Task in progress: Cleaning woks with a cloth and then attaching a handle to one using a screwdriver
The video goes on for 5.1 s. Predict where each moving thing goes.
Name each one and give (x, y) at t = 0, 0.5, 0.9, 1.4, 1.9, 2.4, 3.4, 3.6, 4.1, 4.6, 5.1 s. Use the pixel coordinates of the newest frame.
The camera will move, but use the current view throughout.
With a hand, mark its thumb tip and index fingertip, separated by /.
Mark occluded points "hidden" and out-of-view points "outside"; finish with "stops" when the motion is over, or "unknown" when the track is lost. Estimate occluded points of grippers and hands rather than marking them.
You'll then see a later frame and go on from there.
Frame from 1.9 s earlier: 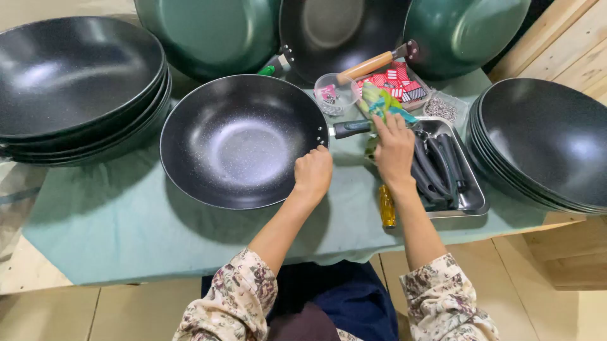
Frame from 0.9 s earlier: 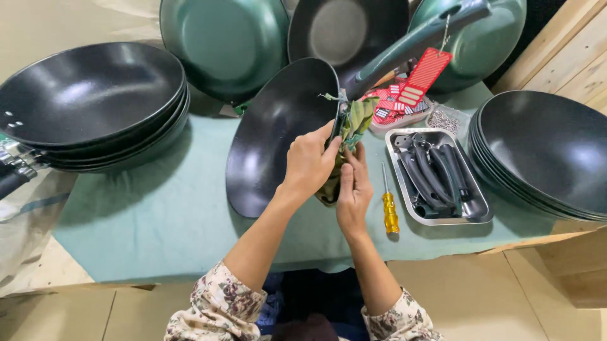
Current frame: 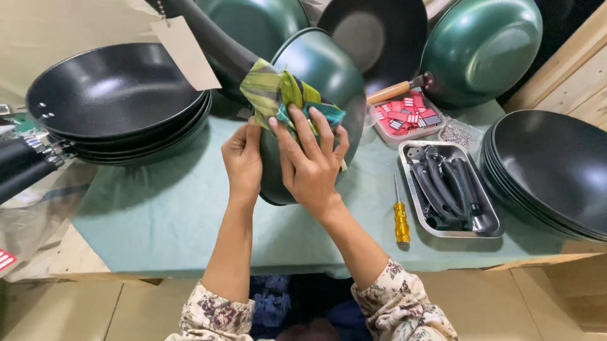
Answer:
green wok with black interior and long handle: (313, 114) (282, 122) (291, 125) (288, 130) (303, 126) (292, 136) (281, 143) (281, 143) (281, 143) (281, 146) (285, 142)
green and teal patterned cloth: (289, 98) (245, 82) (290, 21) (288, 32) (276, 51) (349, 76) (259, 109) (262, 142) (348, 104) (313, 72) (233, 149)
left hand: (253, 118)/(264, 143) (221, 145)/(235, 169) (231, 157)/(227, 186) (206, 121)/(210, 136) (221, 145)/(225, 158) (224, 161)/(235, 165) (215, 174)/(227, 174) (216, 173)/(230, 173) (217, 175)/(229, 174) (218, 182)/(226, 178) (219, 170)/(235, 170)
right hand: (283, 139)/(271, 121) (237, 119)/(228, 99) (299, 31)/(298, 19) (292, 45)/(294, 31) (265, 84)/(262, 63) (357, 90)/(356, 80) (253, 147)/(248, 127) (260, 180)/(255, 162) (349, 127)/(353, 111) (326, 76)/(319, 78) (218, 185)/(223, 175)

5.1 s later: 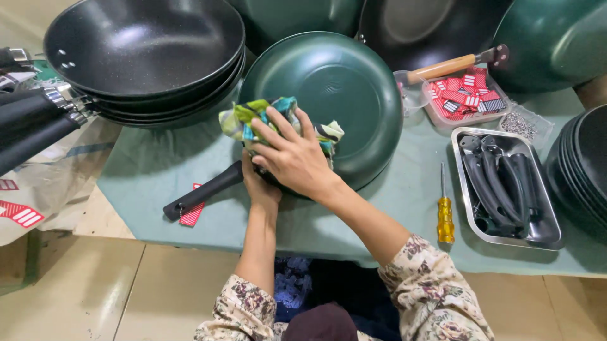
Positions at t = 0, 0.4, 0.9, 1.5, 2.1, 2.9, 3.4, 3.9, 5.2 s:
green and teal patterned cloth: (266, 118) (305, 84) (307, 138) (336, 163) (340, 137) (385, 60) (298, 88) (313, 19) (282, 151)
left hand: (247, 139)/(263, 140) (239, 145)/(258, 142) (243, 143)/(259, 142) (245, 146)/(260, 141) (241, 146)/(255, 143) (244, 146)/(257, 143) (245, 143)/(256, 147) (241, 149)/(248, 154) (240, 143)/(257, 143)
right hand: (248, 157)/(252, 147) (298, 117)/(293, 101) (306, 168)/(301, 160) (330, 199)/(320, 184) (326, 181)/(325, 162) (372, 98)/(376, 78) (291, 134)/(283, 117) (303, 37)/(306, 33) (282, 188)/(274, 181)

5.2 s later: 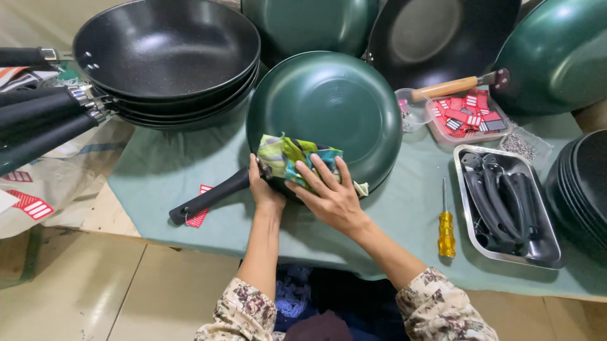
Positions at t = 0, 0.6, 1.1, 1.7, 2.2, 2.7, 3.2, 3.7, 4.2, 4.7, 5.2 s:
green and teal patterned cloth: (296, 156) (384, 128) (402, 76) (272, 77) (340, 36) (261, 142) (324, 88) (325, 165) (350, 148) (409, 144) (388, 158)
right hand: (294, 192)/(286, 184) (359, 165)/(365, 146) (406, 83)/(400, 76) (257, 112)/(262, 103) (329, 53)/(331, 50) (256, 177)/(251, 170) (305, 129)/(302, 112) (315, 208)/(308, 191) (321, 199)/(325, 173) (382, 170)/(396, 147) (346, 195)/(362, 170)

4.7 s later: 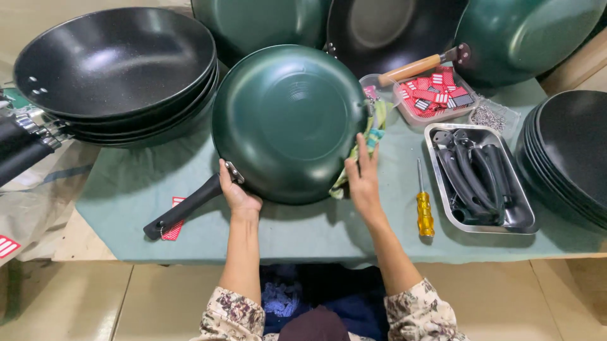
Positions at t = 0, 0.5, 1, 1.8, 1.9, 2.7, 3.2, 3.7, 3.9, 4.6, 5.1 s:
green and teal patterned cloth: (371, 131) (353, 147) (312, 136) (291, 124) (311, 98) (324, 48) (221, 78) (287, 47) (254, 79) (295, 111) (319, 111)
right hand: (348, 159)/(359, 135) (316, 189)/(329, 162) (301, 180)/(302, 159) (289, 163)/(286, 142) (306, 136)/(305, 116) (328, 56)/(330, 49) (218, 110)/(216, 96) (284, 79)/(283, 57) (254, 118)/(248, 99) (293, 147)/(289, 129) (320, 150)/(317, 131)

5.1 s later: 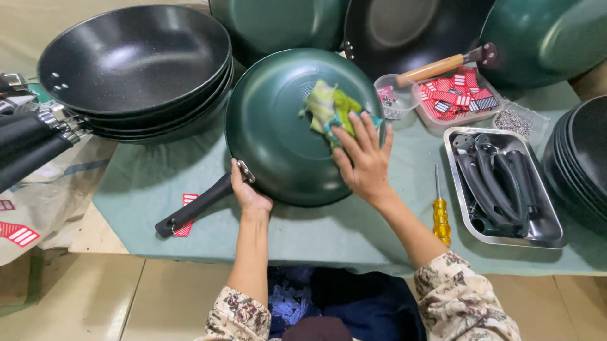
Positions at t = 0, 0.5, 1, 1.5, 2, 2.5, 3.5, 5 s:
green wok with black interior and long handle: (304, 128) (305, 127) (307, 127) (305, 126) (307, 126) (304, 128) (305, 125) (322, 113)
green and teal patterned cloth: (336, 110) (257, 146) (249, 155) (339, 105) (349, 115) (349, 52) (273, 43) (246, 47)
left hand: (233, 157)/(246, 153) (236, 157)/(255, 149) (235, 156)/(254, 149) (233, 157)/(248, 151) (235, 154)/(250, 150) (236, 156)/(249, 153) (235, 163)/(245, 161) (237, 154)/(257, 140)
right hand: (335, 149)/(333, 129) (262, 180)/(251, 169) (262, 184)/(242, 176) (325, 147)/(332, 123) (336, 159)/(345, 135) (343, 64)/(352, 52) (256, 74)/(264, 57) (241, 82)/(237, 61)

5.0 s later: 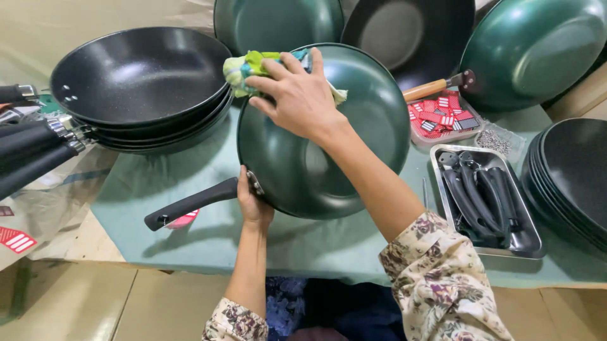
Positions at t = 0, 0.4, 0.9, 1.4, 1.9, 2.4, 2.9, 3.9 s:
green wok with black interior and long handle: (323, 131) (327, 130) (337, 137) (370, 119) (371, 171) (352, 177) (348, 169) (337, 112)
green and teal patterned cloth: (258, 70) (360, 42) (411, 84) (468, 77) (462, 127) (440, 171) (434, 168) (405, 141)
left hand: (243, 168)/(261, 155) (246, 168)/(263, 153) (252, 166)/(265, 167) (268, 135)/(277, 132) (279, 154)/(284, 145) (279, 149)/(284, 154) (278, 155)/(292, 163) (291, 167)/(284, 152)
right hand: (251, 101)/(248, 83) (361, 43)/(361, 35) (415, 79)/(412, 75) (481, 100)/(483, 82) (478, 160)/(477, 140) (432, 192)/(454, 180) (421, 191)/(443, 173) (399, 160)/(414, 139)

